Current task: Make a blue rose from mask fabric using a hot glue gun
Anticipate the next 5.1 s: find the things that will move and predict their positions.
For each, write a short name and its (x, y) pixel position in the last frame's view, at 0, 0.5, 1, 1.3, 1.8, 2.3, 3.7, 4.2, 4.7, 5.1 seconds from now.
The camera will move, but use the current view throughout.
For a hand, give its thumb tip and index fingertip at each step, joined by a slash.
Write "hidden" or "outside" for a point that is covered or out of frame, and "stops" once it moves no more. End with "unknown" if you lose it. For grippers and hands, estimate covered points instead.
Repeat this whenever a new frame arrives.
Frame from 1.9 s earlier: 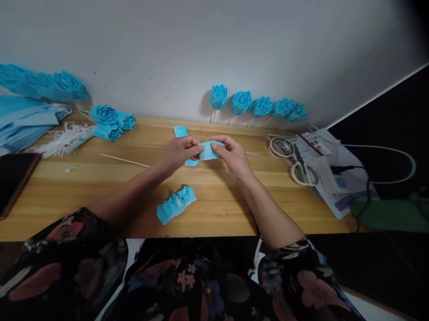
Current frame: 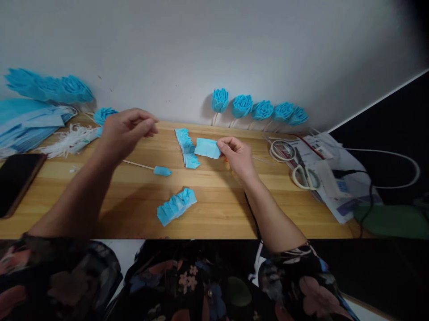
small blue mask fabric piece: (208, 149) (206, 149) (207, 149) (205, 150) (205, 155) (204, 154) (202, 142) (203, 143) (206, 143) (207, 144)
left hand: (154, 122)/(157, 125) (80, 161)/(81, 162) (56, 164)/(63, 157) (141, 148)/(141, 152) (204, 148)/(199, 154) (205, 148)/(198, 155) (203, 145)/(198, 153) (202, 149)/(205, 138) (206, 149)/(206, 147) (205, 150)/(198, 154)
right hand: (215, 140)/(217, 147) (213, 142)/(217, 145) (213, 143)/(216, 146) (212, 143)/(214, 147) (212, 144)/(212, 148) (209, 147)/(212, 151) (205, 155)/(203, 155) (205, 150)/(207, 153) (206, 149)/(209, 137) (204, 152)/(205, 142)

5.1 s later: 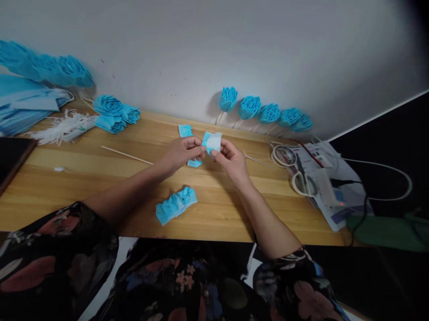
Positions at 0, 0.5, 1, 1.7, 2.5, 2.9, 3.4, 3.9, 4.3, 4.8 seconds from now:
small blue mask fabric piece: (212, 143) (213, 151) (210, 159) (210, 158) (206, 151) (211, 152) stops
left hand: (209, 149)/(201, 152) (209, 152)/(203, 160) (210, 156)/(203, 163) (208, 151)/(202, 160) (205, 147)/(201, 151) (207, 149)/(202, 153) (207, 148)/(201, 156) (213, 156)/(204, 161) stops
right hand: (208, 151)/(210, 141) (209, 150)/(210, 147) (210, 153)/(209, 151) (214, 155)/(206, 152) (213, 146)/(210, 149) (207, 151)/(214, 159) (212, 150)/(217, 158) (207, 151)/(211, 154) (221, 140)/(217, 153) (206, 152)/(212, 159)

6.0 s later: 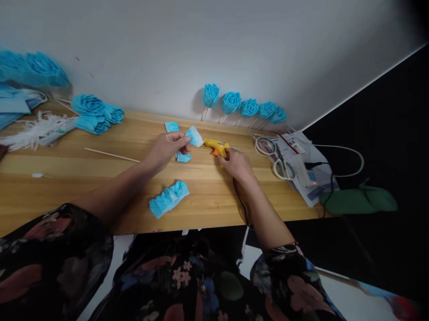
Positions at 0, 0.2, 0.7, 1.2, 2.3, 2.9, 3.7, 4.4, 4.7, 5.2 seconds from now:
small blue mask fabric piece: (194, 136) (193, 133) (193, 131) (195, 137) (194, 137) (190, 132) (192, 133) (186, 130) (190, 133) (191, 136)
yellow hot glue gun: (219, 147) (222, 143) (241, 125) (229, 133) stops
left hand: (195, 138)/(188, 147) (193, 135)/(186, 144) (193, 134)/(186, 143) (195, 139)/(188, 147) (194, 139)/(187, 148) (190, 130)/(184, 139) (194, 137)/(186, 144) (188, 131)/(180, 140) (192, 135)/(182, 143) (194, 138)/(183, 146)
right hand: (219, 157)/(223, 155) (227, 153)/(225, 150) (235, 132)/(234, 134) (232, 139)/(221, 147) (226, 142)/(218, 155) (229, 142)/(221, 154) (226, 143)/(219, 156) (229, 142)/(220, 153) (229, 140)/(220, 150) (229, 141)/(221, 153)

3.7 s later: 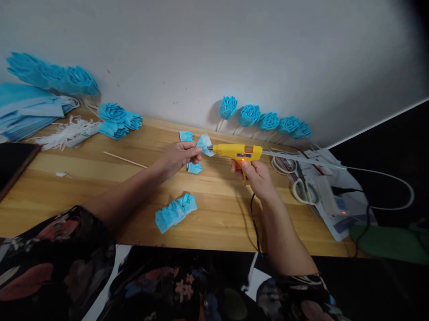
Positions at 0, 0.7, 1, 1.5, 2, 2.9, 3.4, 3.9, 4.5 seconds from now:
yellow hot glue gun: (241, 155) (243, 155) (244, 152) (243, 153) (243, 153) (245, 152) (243, 153) (249, 151) (243, 154)
left hand: (206, 150)/(198, 155) (201, 142)/(192, 151) (205, 147)/(194, 154) (206, 150)/(195, 157) (208, 152)/(195, 158) (206, 150)/(194, 156) (207, 151)/(195, 157) (203, 147)/(192, 153) (204, 146)/(193, 153)

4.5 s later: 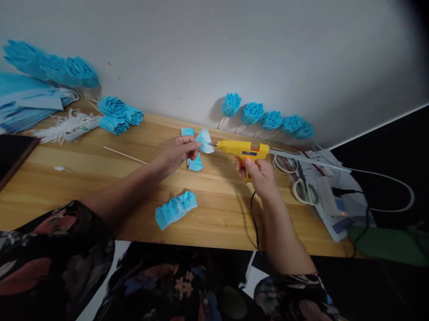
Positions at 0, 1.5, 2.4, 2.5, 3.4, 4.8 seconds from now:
small blue mask fabric piece: (204, 142) (206, 142) (211, 148) (211, 149) (211, 152) (212, 154)
yellow hot glue gun: (245, 152) (235, 162) (231, 158) stops
left hand: (206, 144)/(195, 150) (208, 144)/(196, 152) (212, 152)/(201, 158) (213, 154)/(202, 158) (211, 155)/(202, 161) (211, 161)/(204, 163)
right hand: (245, 158)/(237, 170) (241, 156)/(246, 172) (217, 159)/(209, 159) (218, 160)/(210, 160) (210, 164)/(210, 160) (221, 159)/(217, 165)

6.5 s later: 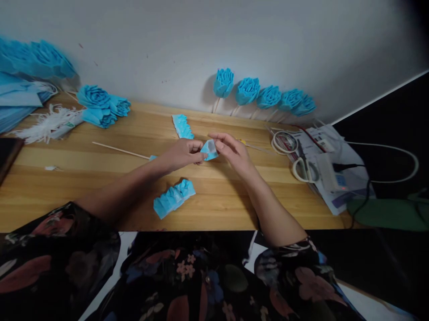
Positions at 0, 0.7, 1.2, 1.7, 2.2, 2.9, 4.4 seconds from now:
left hand: (208, 159)/(202, 159) (210, 149)/(205, 154) (207, 146)/(205, 150) (209, 148)/(206, 153) (210, 146)/(206, 151) (210, 149)/(203, 153) (208, 142)/(203, 145)
right hand: (215, 141)/(207, 137) (210, 145)/(208, 131) (214, 141)/(209, 131) (211, 143)/(210, 131) (215, 143)/(210, 133) (212, 145)/(208, 134) (210, 140)/(212, 154)

